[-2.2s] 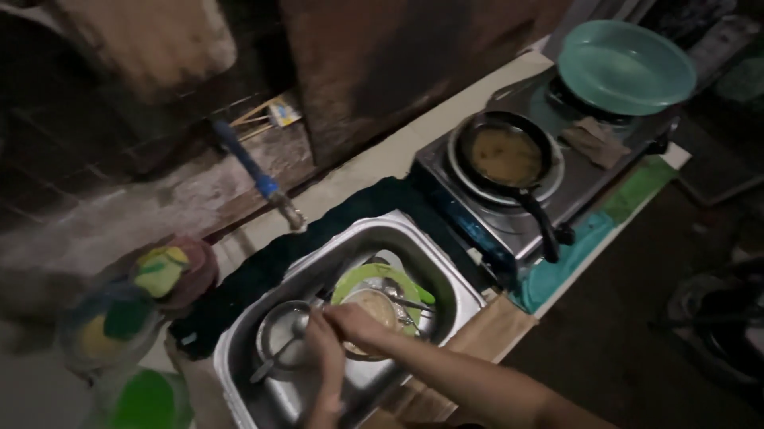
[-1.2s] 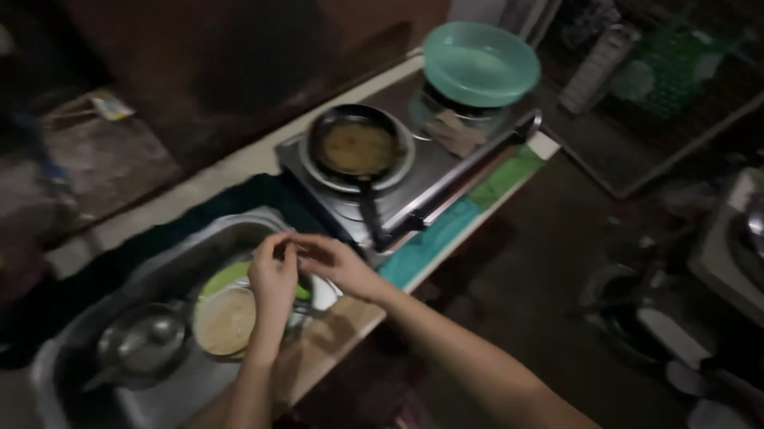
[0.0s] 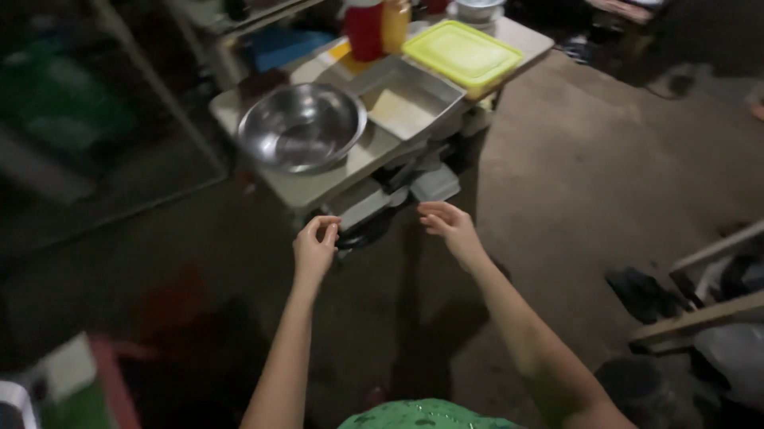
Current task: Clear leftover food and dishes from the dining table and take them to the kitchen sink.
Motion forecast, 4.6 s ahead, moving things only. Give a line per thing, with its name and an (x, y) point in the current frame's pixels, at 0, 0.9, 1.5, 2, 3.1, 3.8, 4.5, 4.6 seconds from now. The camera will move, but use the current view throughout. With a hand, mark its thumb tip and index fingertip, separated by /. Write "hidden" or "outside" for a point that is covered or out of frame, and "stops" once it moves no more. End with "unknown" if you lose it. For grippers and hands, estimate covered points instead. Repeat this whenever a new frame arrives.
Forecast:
left hand: (334, 226)/(339, 222) (504, 48)/(507, 51) outside outside outside outside outside outside
right hand: (427, 214)/(420, 206) (586, 70)/(581, 68) (642, 6)/(640, 3) outside outside outside outside outside

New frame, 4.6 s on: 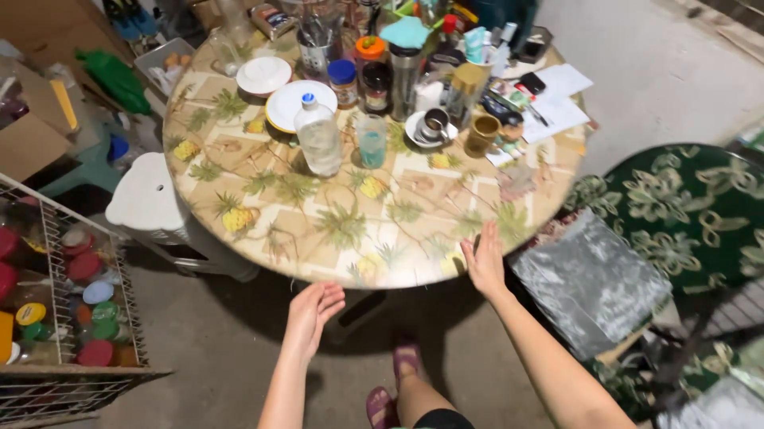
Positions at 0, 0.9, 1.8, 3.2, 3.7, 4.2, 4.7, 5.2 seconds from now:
small gray rag: (517, 181) (517, 181) (435, 181) (450, 208) (409, 178) (403, 167) (353, 131) (386, 197)
blue-tinted drinking glass: (371, 142) (371, 142) (371, 142) (371, 142) (371, 142) (373, 144) (340, 182) (364, 148)
left hand: (319, 286)/(332, 284) (338, 221)/(350, 224) (340, 227)/(351, 229) (288, 251)/(299, 252) (313, 231)/(316, 224) (386, 148)/(356, 126) (353, 185)/(335, 158) (377, 153)/(351, 126)
right hand: (462, 242)/(487, 219) (386, 206)/(405, 178) (432, 177)/(429, 172) (452, 214)/(463, 205) (393, 189)/(403, 171) (401, 183)/(397, 160) (362, 141)/(346, 125) (401, 206)/(378, 191)

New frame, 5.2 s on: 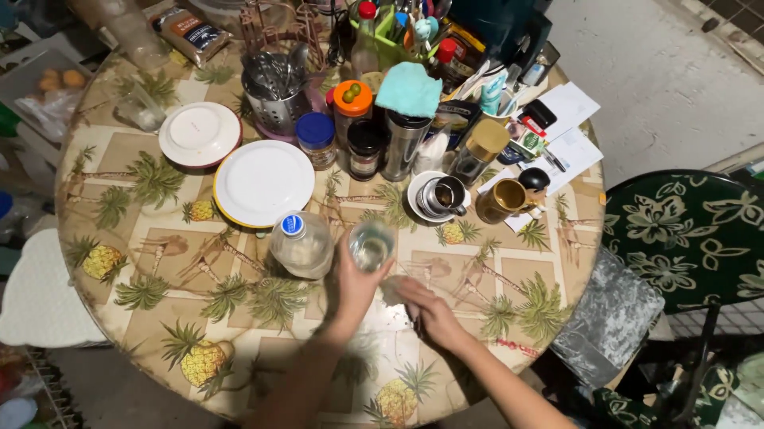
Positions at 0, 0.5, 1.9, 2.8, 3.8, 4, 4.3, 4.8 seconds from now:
small gray rag: (398, 290) (415, 254) (310, 251) (201, 305) (177, 233) (101, 197) (77, 151) (127, 74)
blue-tinted drinking glass: (370, 247) (390, 223) (378, 231) stops
clear glass mug: (140, 108) (140, 108) (140, 108) (140, 108) (140, 108) (144, 104) (119, 103) (15, 98)
left hand: (391, 259)/(353, 227) (407, 240)/(370, 205) (280, 251)/(271, 236) outside/(8, 349) (121, 137)/(89, 99) (134, 116)/(101, 70) (104, 103)/(81, 71) outside
right hand: (424, 312)/(393, 296) (417, 271)/(403, 253) (326, 271)/(311, 247) (193, 318)/(205, 298) (174, 237)/(176, 242) (100, 219)/(102, 192) (73, 171)/(74, 146) (109, 85)/(128, 66)

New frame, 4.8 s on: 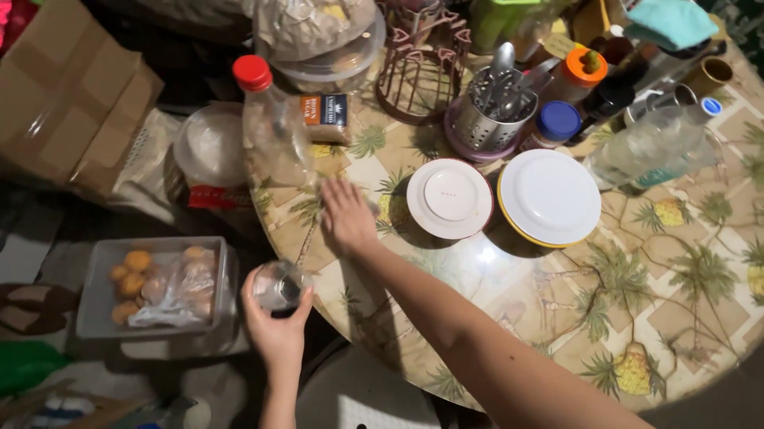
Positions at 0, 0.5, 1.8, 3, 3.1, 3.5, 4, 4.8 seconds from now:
small gray rag: (328, 191) (350, 221) (403, 301) (623, 322) (647, 303) (569, 317) (691, 219) (658, 277)
clear glass mug: (279, 288) (283, 306) (308, 328) (478, 334) (498, 333) (565, 333) (599, 324) (617, 334)
left hand: (313, 289)/(266, 268) (314, 308)/(269, 286) (344, 340)/(300, 309) (507, 348)/(471, 312) (523, 347)/(489, 311) (590, 342)/(550, 313) (615, 329)/(580, 300) (629, 354)/(608, 307)
right hand: (320, 213)/(322, 181) (340, 242)/(353, 211) (395, 339)/(393, 305) (618, 362)/(620, 329) (639, 340)/(642, 310) (590, 349)/(572, 323) (669, 248)/(672, 220) (666, 311)/(656, 279)

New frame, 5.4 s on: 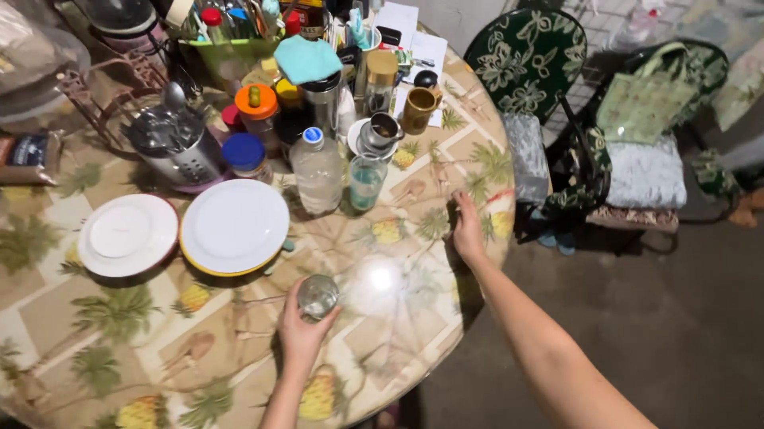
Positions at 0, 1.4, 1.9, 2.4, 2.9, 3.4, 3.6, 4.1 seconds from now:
small gray rag: (455, 209) (405, 242) (398, 251) (395, 313) (411, 404) (462, 255) (467, 233) (415, 299)
clear glass mug: (318, 297) (335, 253) (335, 246) stops
left hand: (340, 308)/(306, 278) (343, 284)/(307, 257) (408, 347)/(429, 341) (426, 382)/(446, 371) (393, 371)/(411, 362) (410, 370)/(437, 362) (410, 371)/(436, 362) (399, 371)/(427, 361)
right hand: (461, 214)/(455, 194) (420, 261)/(406, 244) (418, 252)/(395, 243) (421, 320)/(394, 315) (444, 405)/(417, 410) (476, 249)/(464, 247) (478, 243)/(464, 232) (435, 313)/(413, 300)

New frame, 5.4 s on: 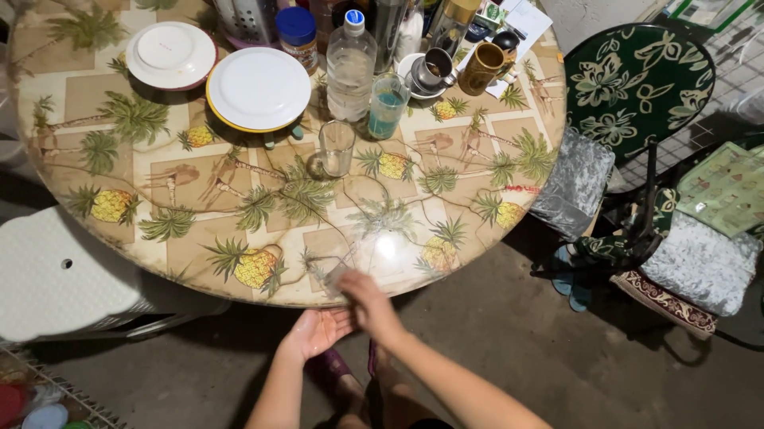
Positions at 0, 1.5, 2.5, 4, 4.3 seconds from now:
small gray rag: (338, 278) (421, 146) (364, 195) (364, 238) hidden
left hand: (331, 299)/(355, 303) (370, 243)/(402, 245) (311, 285)/(338, 274) (312, 308)/(337, 321) (310, 240)/(323, 249)
right hand: (361, 303)/(340, 284) (432, 145)/(418, 141) (381, 220)/(366, 191) (385, 218)/(364, 218) (403, 138)/(414, 105)

